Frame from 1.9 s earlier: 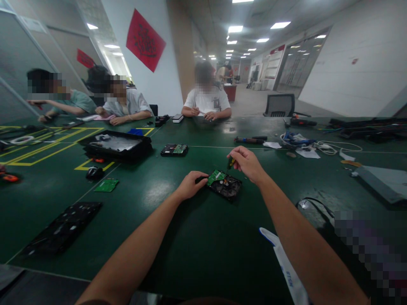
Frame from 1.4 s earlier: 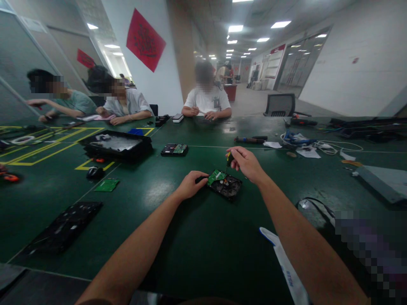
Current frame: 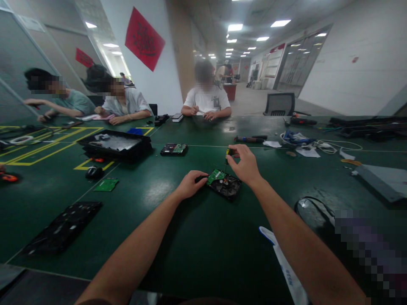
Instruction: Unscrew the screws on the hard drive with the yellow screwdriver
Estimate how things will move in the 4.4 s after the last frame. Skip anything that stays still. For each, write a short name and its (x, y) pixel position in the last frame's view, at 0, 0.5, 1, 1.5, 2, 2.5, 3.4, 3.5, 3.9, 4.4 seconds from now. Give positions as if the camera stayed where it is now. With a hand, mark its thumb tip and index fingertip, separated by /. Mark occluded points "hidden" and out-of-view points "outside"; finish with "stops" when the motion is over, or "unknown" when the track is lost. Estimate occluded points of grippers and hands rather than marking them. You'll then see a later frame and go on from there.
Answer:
left hand: (206, 179)/(209, 175) (207, 179)/(209, 175) (207, 179)/(209, 175) (207, 179)/(209, 175) (206, 180)/(213, 178) (211, 183)/(216, 179) (226, 195)/(221, 177) stops

